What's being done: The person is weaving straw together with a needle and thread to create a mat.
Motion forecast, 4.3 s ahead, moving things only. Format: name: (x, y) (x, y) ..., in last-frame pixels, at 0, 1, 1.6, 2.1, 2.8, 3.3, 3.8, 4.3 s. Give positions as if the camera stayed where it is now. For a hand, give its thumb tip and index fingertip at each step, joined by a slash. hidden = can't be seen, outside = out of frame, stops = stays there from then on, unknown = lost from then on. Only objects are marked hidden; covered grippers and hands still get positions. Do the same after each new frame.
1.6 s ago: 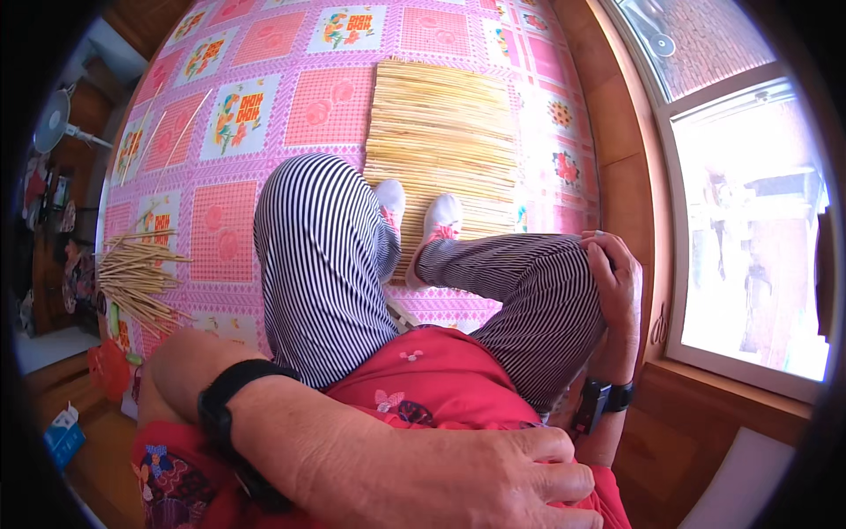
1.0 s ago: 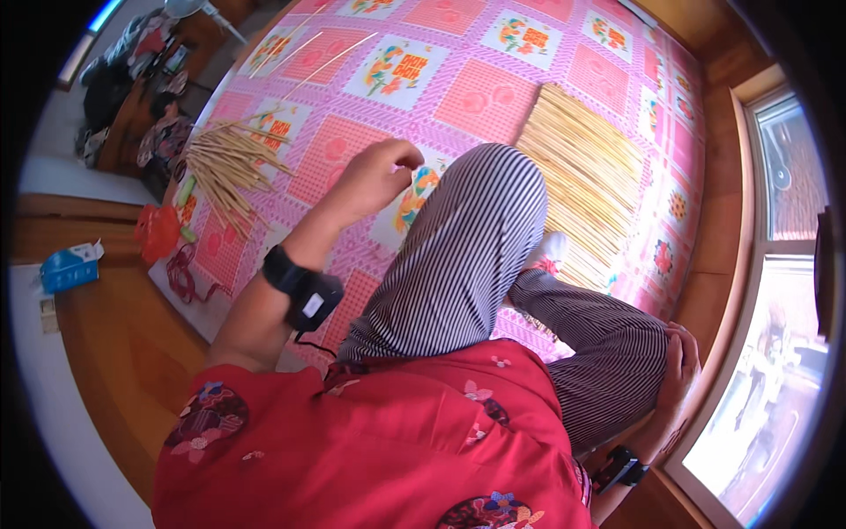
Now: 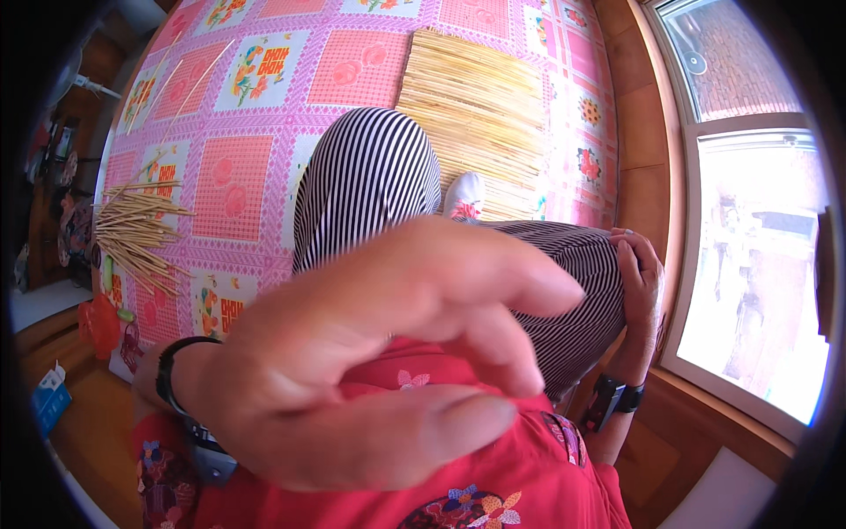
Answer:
left hand: (463, 432)/(539, 273) outside/(588, 522) (306, 148)/(315, 125) (282, 222)/(290, 192) (311, 227)/(292, 159) (299, 219)/(285, 160) stops
right hand: (625, 247)/(618, 242) (628, 247)/(622, 240) (626, 255)/(621, 247) (628, 255)/(623, 249) (632, 262)/(627, 257) (638, 265)/(631, 260) (633, 256)/(627, 252) (625, 266)/(625, 253)

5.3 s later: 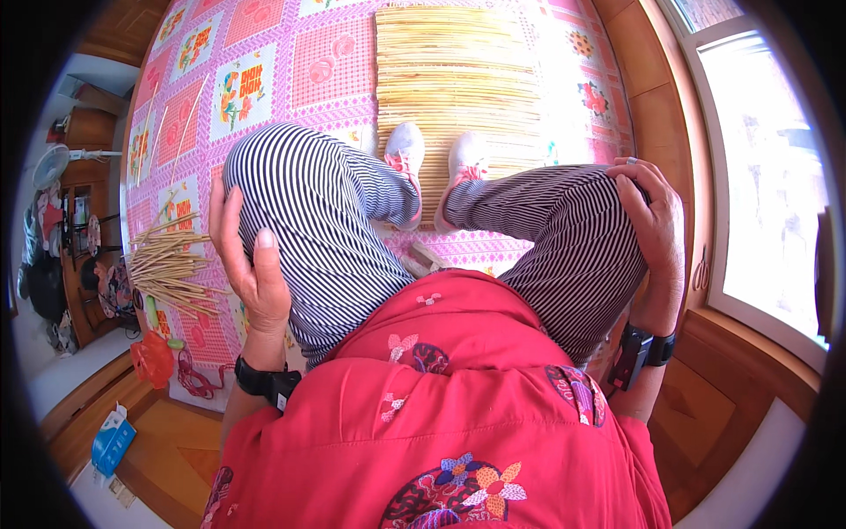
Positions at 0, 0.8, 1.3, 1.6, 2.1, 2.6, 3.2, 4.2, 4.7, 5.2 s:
left hand: (260, 235)/(235, 190) (281, 233)/(256, 186) (295, 235)/(272, 188) (307, 226)/(289, 180) (314, 227)/(295, 179) (331, 213)/(320, 174) (322, 218)/(317, 177) (319, 227)/(304, 176) unknown
right hand: (626, 182)/(619, 173) (606, 173)/(600, 165) (611, 172)/(604, 164) (614, 183)/(609, 174) stops

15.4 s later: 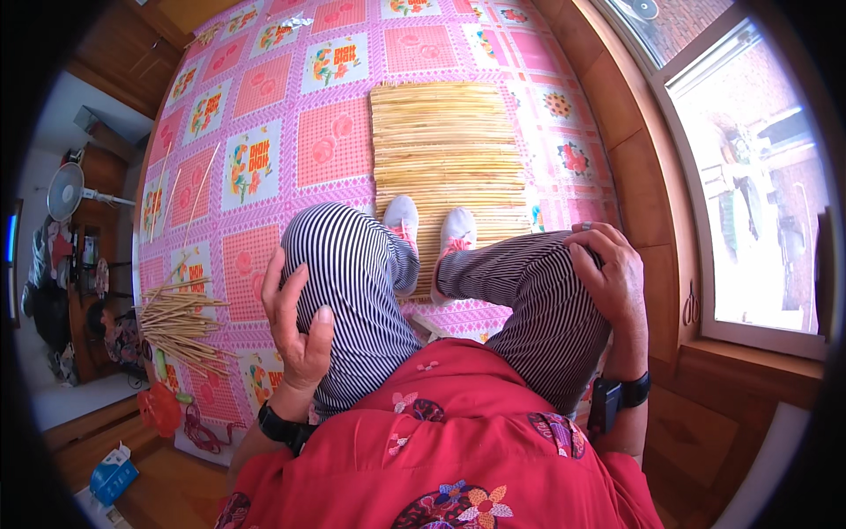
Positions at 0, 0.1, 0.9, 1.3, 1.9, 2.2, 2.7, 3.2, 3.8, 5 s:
left hand: (322, 311)/(303, 269) (322, 310)/(303, 268) (333, 309)/(314, 268) (336, 299)/(321, 256) (331, 298)/(315, 255) (326, 299)/(310, 259) (329, 299)/(312, 256) (321, 309)/(304, 268) (323, 308)/(305, 265) (394, 294)/(389, 254)
right hand: (577, 248)/(577, 241) (578, 248)/(577, 241) (575, 245)/(573, 239) (591, 263)/(589, 255) (597, 262)/(598, 255) (592, 261)/(593, 252) (591, 262)/(592, 254) (577, 255)/(582, 247) stops

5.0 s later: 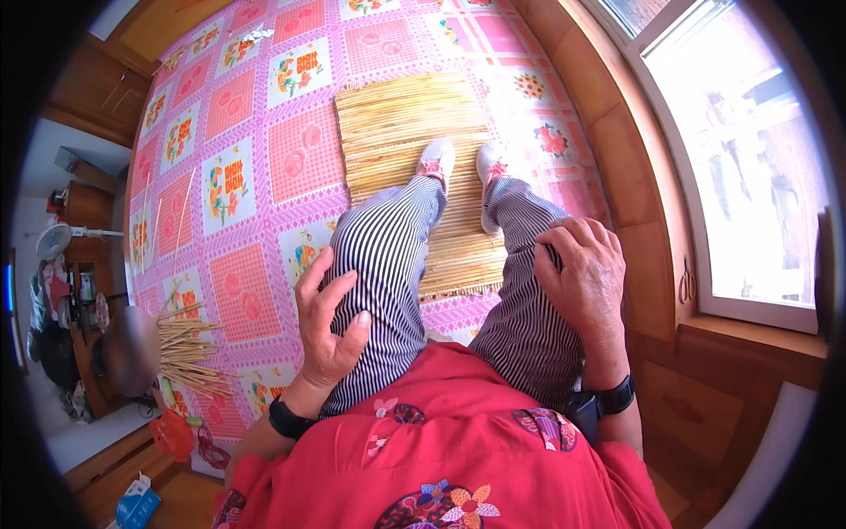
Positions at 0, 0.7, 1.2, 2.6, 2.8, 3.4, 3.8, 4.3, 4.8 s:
right hand: (548, 248)/(551, 239) (539, 246)/(542, 241) (547, 241)/(551, 236) (548, 254)/(552, 249) (549, 252)/(552, 247) (565, 256)/(566, 250) stops

